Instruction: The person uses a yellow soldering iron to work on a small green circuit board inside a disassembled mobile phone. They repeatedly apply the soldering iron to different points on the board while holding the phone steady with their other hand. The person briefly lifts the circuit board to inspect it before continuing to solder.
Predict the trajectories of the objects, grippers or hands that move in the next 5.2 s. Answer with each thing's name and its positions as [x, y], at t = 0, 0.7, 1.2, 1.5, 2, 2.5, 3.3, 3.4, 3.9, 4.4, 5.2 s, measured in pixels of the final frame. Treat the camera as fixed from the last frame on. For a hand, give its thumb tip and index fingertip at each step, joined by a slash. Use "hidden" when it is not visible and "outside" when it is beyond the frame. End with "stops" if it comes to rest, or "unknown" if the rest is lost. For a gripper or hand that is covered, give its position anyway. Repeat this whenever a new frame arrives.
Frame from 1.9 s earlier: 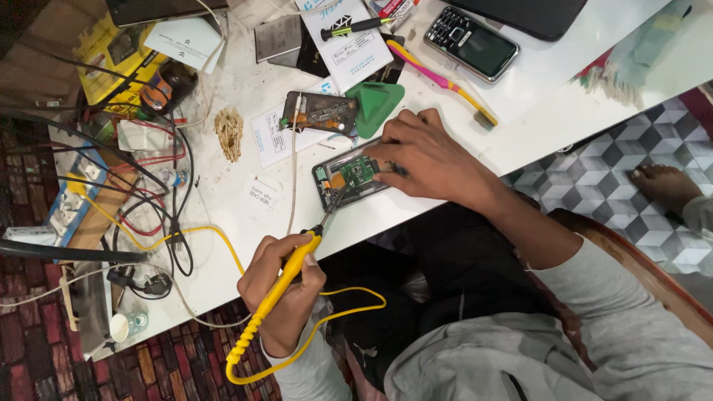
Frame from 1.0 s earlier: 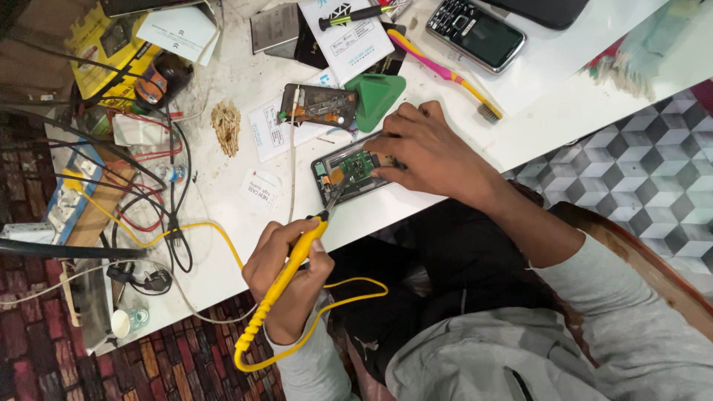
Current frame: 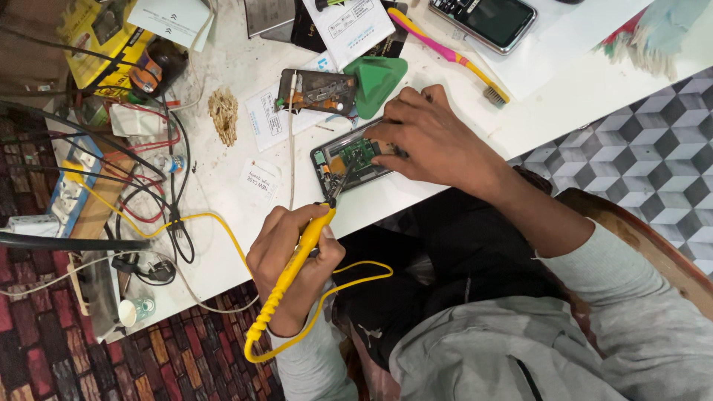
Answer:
yellow soldering iron: [305, 245] [304, 245] [298, 245] [281, 258] [328, 287] [332, 261] [330, 266] [330, 266] [331, 260] [333, 259] [338, 254]
left hand: [317, 232]/[317, 205] [320, 230]/[317, 208] [313, 233]/[310, 209] [294, 241]/[286, 224] [334, 275]/[322, 261] [340, 251]/[323, 236] [335, 259]/[322, 244] [337, 256]/[322, 241] [340, 247]/[324, 233] [339, 247]/[325, 233] [347, 241]/[331, 228]

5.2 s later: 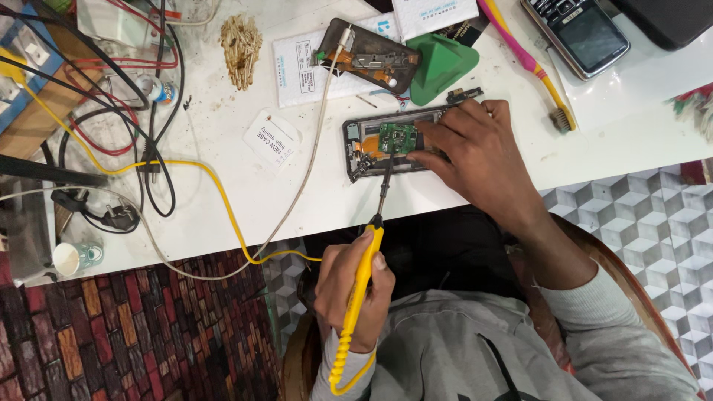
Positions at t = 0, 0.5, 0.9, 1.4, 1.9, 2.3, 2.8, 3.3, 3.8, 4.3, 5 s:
yellow soldering iron: [365, 263] [368, 262] [369, 265] [364, 264] [351, 251] [345, 249] [348, 250] [349, 250] [339, 252] stops
left hand: [375, 249]/[363, 232] [378, 246]/[366, 228] [379, 249]/[368, 231] [373, 246]/[364, 228] [360, 235]/[353, 214] [354, 234]/[349, 213] [358, 233]/[353, 213] [358, 234]/[353, 213] [347, 235]/[342, 216] stops

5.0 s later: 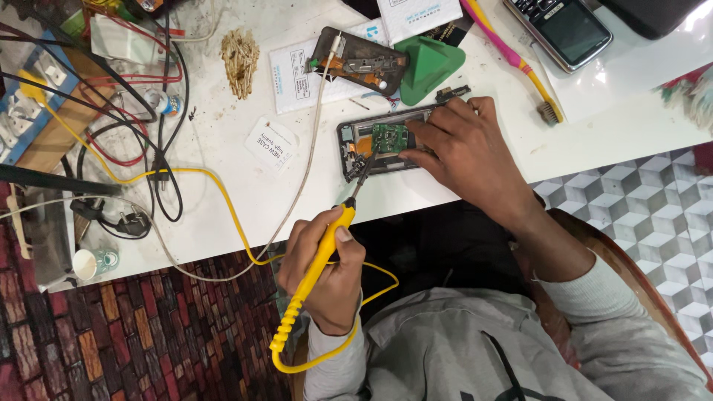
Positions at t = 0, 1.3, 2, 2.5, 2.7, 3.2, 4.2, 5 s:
yellow soldering iron: [328, 244] [249, 175] [253, 171] [251, 168] [251, 167] [281, 245] [328, 265] [328, 264]
left hand: [336, 230]/[332, 208] [256, 166]/[234, 149] [262, 160]/[237, 143] [262, 159]/[239, 140] [260, 159]/[236, 140] [286, 236]/[275, 219] [333, 251]/[333, 230] [335, 250]/[333, 230]

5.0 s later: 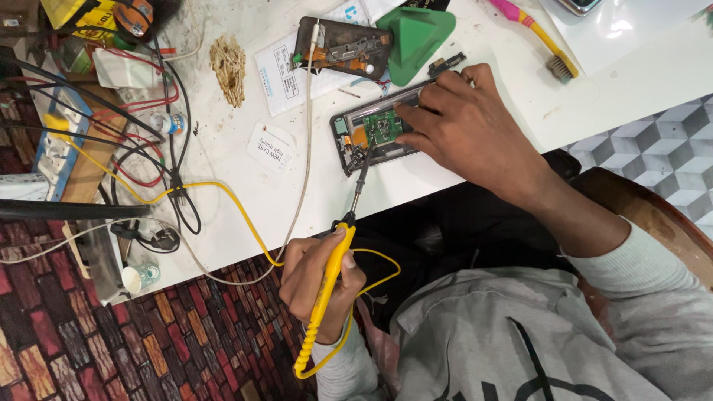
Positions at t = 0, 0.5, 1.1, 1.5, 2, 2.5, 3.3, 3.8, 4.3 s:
yellow soldering iron: [335, 260] [336, 258] [316, 259] [323, 255] [318, 252] [317, 252] [306, 251] [278, 202] [282, 187]
small green circuit board: [383, 127] [383, 127] [381, 126] [381, 127] [381, 127] [380, 128] [383, 127] [400, 130] [402, 116]
left hand: [343, 244]/[336, 225] [342, 243]/[338, 224] [324, 243]/[316, 226] [331, 244]/[324, 223] [328, 244]/[323, 218] [327, 244]/[322, 216] [317, 239]/[311, 221] [280, 202]/[270, 185] [281, 190]/[271, 177]
right hand: [403, 146]/[402, 110] [403, 145]/[401, 110] [401, 145]/[401, 109] [400, 145]/[399, 109] [401, 145]/[399, 109] [399, 144]/[398, 110] [403, 142]/[402, 108] [417, 141]/[417, 110] [511, 186]/[514, 178]

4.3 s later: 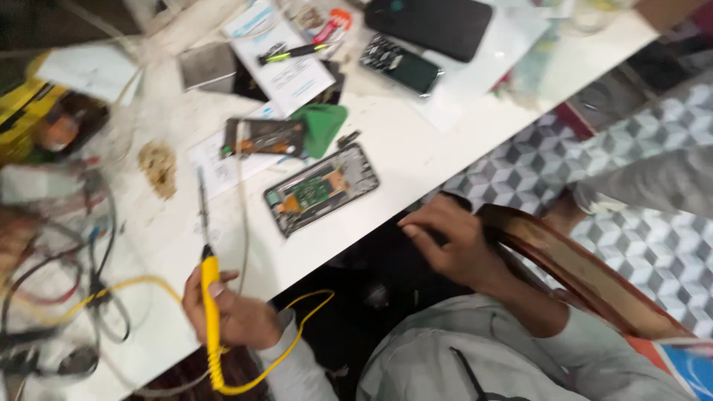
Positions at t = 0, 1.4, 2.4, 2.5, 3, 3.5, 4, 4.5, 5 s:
yellow soldering iron: [209, 278] [225, 288] [223, 321] [230, 336] [267, 341] [271, 335] [297, 332] [294, 333] [298, 328]
small green circuit board: [313, 192] [306, 203] [304, 205] [303, 204] [301, 207] [301, 207] [301, 205] stops
left hand: [210, 280]/[196, 271] [226, 287]/[214, 274] [219, 334]/[216, 304] [229, 353]/[226, 316] [277, 325]/[254, 323] [281, 321]/[262, 311] [305, 316]/[286, 302] [303, 314]/[285, 303] [307, 309]/[287, 295]
right hand: [408, 228]/[408, 221] [329, 215]/[321, 187] [329, 215]/[319, 188] [328, 214]/[319, 188] [325, 217]/[316, 188] [326, 216]/[317, 188] [326, 215]/[314, 186] stops

